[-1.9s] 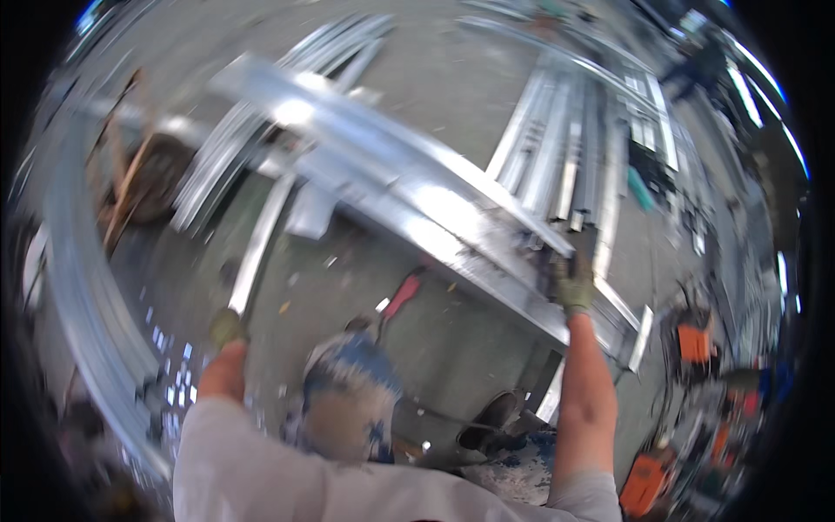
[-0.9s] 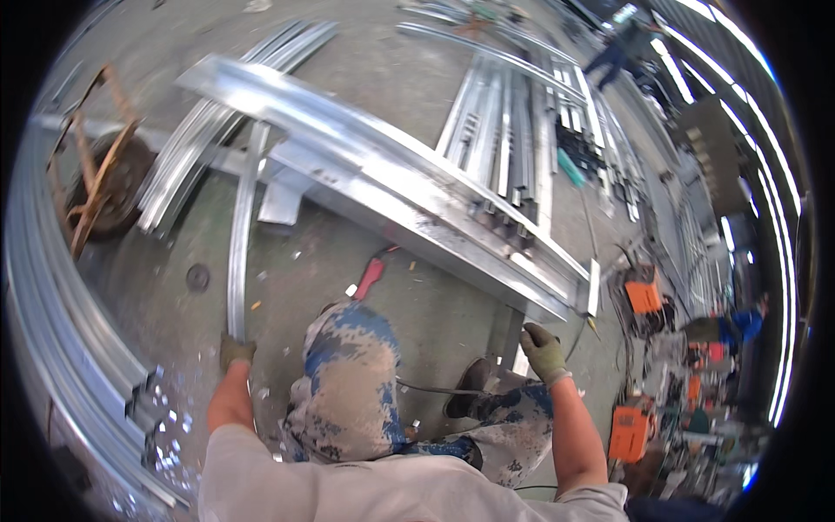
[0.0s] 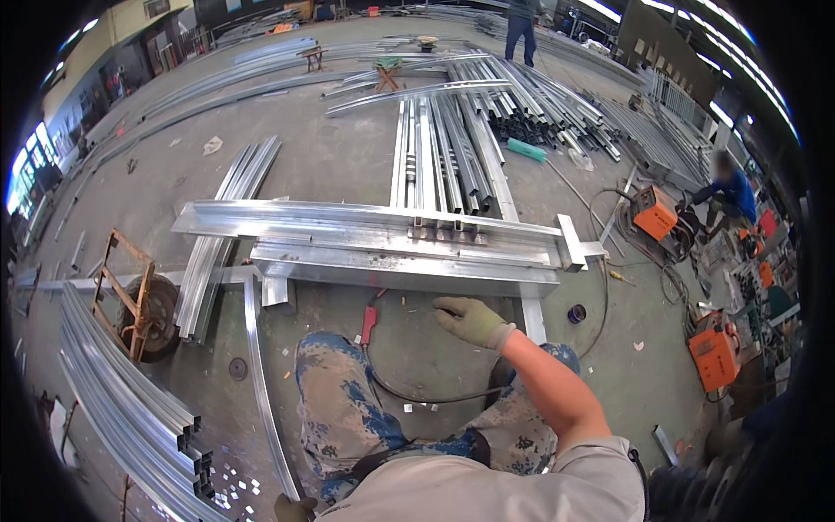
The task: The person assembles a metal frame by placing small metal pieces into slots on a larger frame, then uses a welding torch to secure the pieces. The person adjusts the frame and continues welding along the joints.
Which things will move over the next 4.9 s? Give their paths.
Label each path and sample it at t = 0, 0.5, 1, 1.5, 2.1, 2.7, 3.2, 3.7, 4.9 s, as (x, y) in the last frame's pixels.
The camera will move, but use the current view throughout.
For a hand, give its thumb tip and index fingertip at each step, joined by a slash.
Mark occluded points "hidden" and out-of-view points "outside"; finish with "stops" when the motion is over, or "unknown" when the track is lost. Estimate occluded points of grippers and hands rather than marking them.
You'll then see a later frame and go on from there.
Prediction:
long galvanized steel tube: (261, 398) (221, 368) (350, 305) (398, 319) (369, 250) (374, 230) (381, 244) (397, 243) (433, 248)
round metal basin: hidden (567, 443) (567, 443) (567, 443) (567, 443) hidden hidden hidden (548, 456)
left hand: (313, 502)/(297, 492) (291, 493)/(265, 474) (270, 473)/(248, 447) (243, 368)/(253, 328) (251, 272)/(264, 223) (296, 236)/(300, 215) (306, 245)/(313, 229) (318, 242)/(319, 227) (332, 249)/(332, 245)
right hand: (439, 315)/(435, 306) (410, 318)/(403, 299) (418, 292)/(432, 236) (492, 280)/(495, 240) (454, 261)/(459, 228) (461, 252)/(464, 230) (466, 243)/(472, 225) (475, 253)/(485, 235) (584, 423)/(583, 423)

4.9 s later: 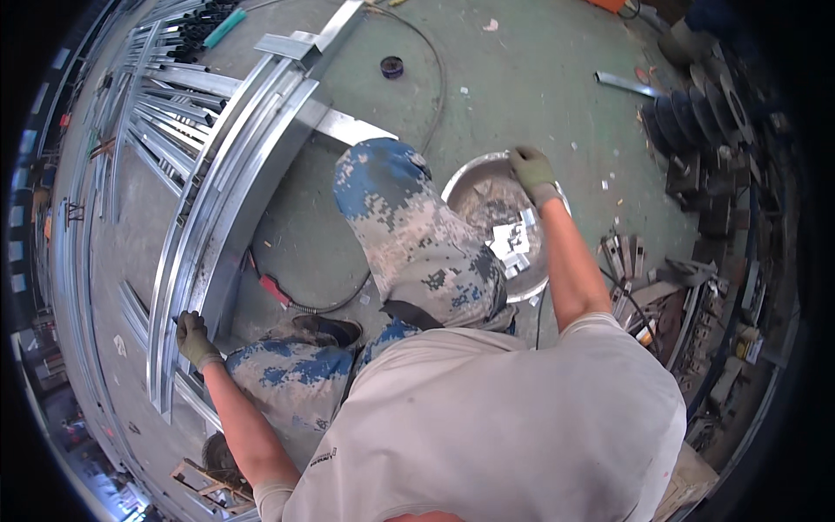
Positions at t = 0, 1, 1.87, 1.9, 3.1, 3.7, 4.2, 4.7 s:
round metal basin: (502, 224) (509, 199) stops
handful of short metal tube pieces: (511, 240) (511, 240) (498, 207) (498, 207) (508, 196) (498, 181) (496, 178) (494, 175)
right hand: (509, 153)/(510, 150) (510, 230)/(508, 233) (484, 230)/(496, 237) (482, 230)/(495, 237) (506, 223)/(520, 220) (491, 207)/(505, 205) (491, 219)/(500, 204) (494, 206)/(503, 195)

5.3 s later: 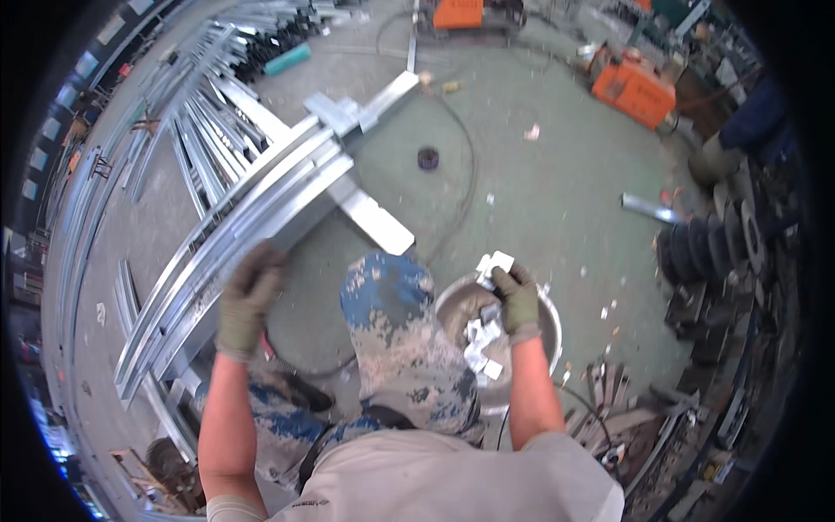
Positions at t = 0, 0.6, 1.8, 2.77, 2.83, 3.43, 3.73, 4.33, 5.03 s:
handful of short metal tube pieces: (494, 269) (413, 262) (407, 267) (415, 267) (413, 268) (410, 267) (408, 259) (421, 263) (409, 253)
short rectangular metal tube piece: hidden hidden hidden hidden hidden hidden (474, 327) (451, 267) (449, 259)
left hand: (275, 271)/(269, 244) (404, 232)/(409, 215) (382, 252)/(405, 223) (391, 255)/(411, 221) (390, 255)/(410, 222) (393, 251)/(410, 220) (386, 240)/(408, 216) (418, 237)/(424, 219) (393, 227)/(406, 207)
right hand: (495, 271)/(498, 260) (408, 281)/(429, 236) (470, 312)/(473, 310) (475, 334)/(480, 334) (478, 334)/(483, 334) (469, 373)/(471, 371) (470, 334)/(471, 329) (442, 283)/(442, 259) (437, 271)/(443, 243)

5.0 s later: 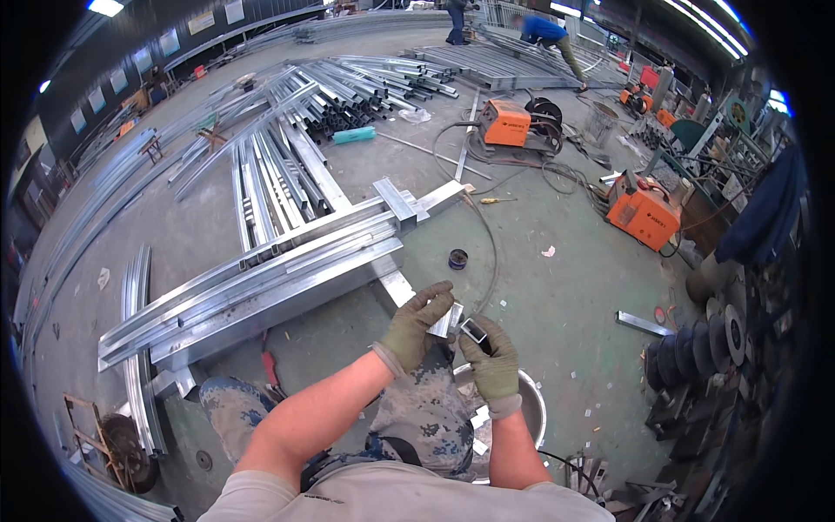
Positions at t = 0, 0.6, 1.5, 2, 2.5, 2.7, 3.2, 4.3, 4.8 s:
handful of short metal tube pieces: (446, 320) (311, 291) (263, 303) (261, 306) (264, 281) (249, 289) (227, 274) stops
short rectangular metal tube piece: (474, 331) (375, 282) (358, 301) (355, 307) (357, 308) (350, 314) (315, 230) (318, 247) (319, 250)
left hand: (442, 296)/(450, 286) (293, 271)/(311, 264) (243, 285)/(262, 281) (241, 289)/(260, 286) (244, 267)/(253, 266) (229, 275)/(242, 275) (206, 264)/(220, 262) stops
right hand: (464, 337)/(471, 320) (368, 290)/(372, 280) (350, 310)/(358, 304) (350, 316)/(355, 304) (355, 314)/(359, 306) (350, 318)/(353, 309) (310, 235)/(322, 229) (314, 250)/(331, 246) (315, 245)/(332, 250)

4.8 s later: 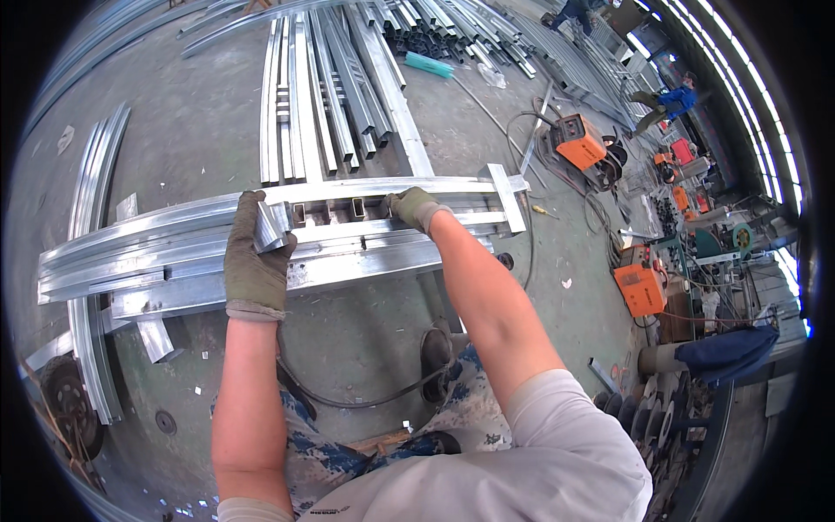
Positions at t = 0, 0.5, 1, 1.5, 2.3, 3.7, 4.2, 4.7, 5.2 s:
handful of short metal tube pieces: (273, 224) (270, 225) (261, 224) (253, 224) (283, 223) (349, 262) (345, 260) (309, 236) (305, 231)
short rectangular metal tube piece: hidden hidden hidden hidden hidden hidden (360, 260) (401, 222) (383, 199)
left hand: (245, 199)/(262, 195) (244, 197)/(259, 196) (234, 199)/(251, 197) (229, 199)/(244, 197) (256, 198)/(266, 198) (344, 226)/(357, 236) (345, 228)/(353, 234) (293, 204)/(305, 210) (286, 201)/(298, 210)
right hand: (385, 198)/(397, 208) (384, 200)/(401, 207) (386, 197)/(393, 204) (386, 203)/(397, 212) (396, 190)/(401, 194) (369, 255)/(364, 249) (361, 264)/(359, 261) (397, 222)/(405, 213) (376, 197)/(392, 189)

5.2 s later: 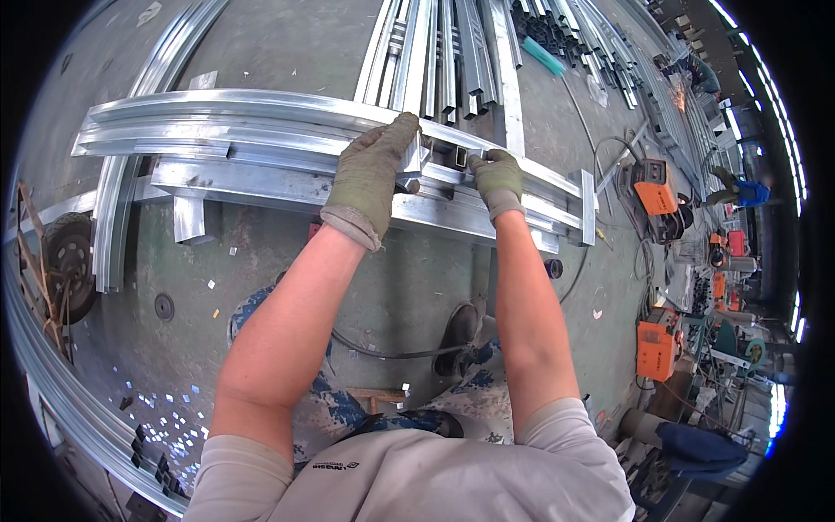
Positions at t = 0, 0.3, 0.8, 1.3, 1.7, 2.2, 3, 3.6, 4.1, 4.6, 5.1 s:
handful of short metal tube pieces: (411, 157) (410, 154) (411, 151) (415, 163) (418, 166) (386, 145) (388, 143) (393, 139) (397, 149) (399, 157) hidden
short rectangular metal tube piece: hidden hidden hidden hidden (432, 179) (449, 163) (438, 152) (446, 150) (435, 152) (441, 146) hidden
left hand: (404, 120)/(411, 133) (404, 121)/(408, 127) (400, 120)/(411, 130) (403, 124)/(424, 144) (405, 127)/(428, 146) (371, 110)/(383, 116) (379, 107)/(382, 113) (388, 106)/(391, 111) (398, 119)/(398, 121) (391, 121)/(397, 131) (386, 113)/(384, 116)
right hand: (471, 157)/(486, 156) (464, 162)/(466, 164) (456, 153)/(448, 159) (439, 164)/(418, 163) (446, 167)/(427, 161) (452, 152)/(451, 158) (445, 143)/(455, 151) (445, 164)/(449, 153) (437, 169)/(431, 163) (418, 149)/(403, 152) (425, 149)/(428, 149)

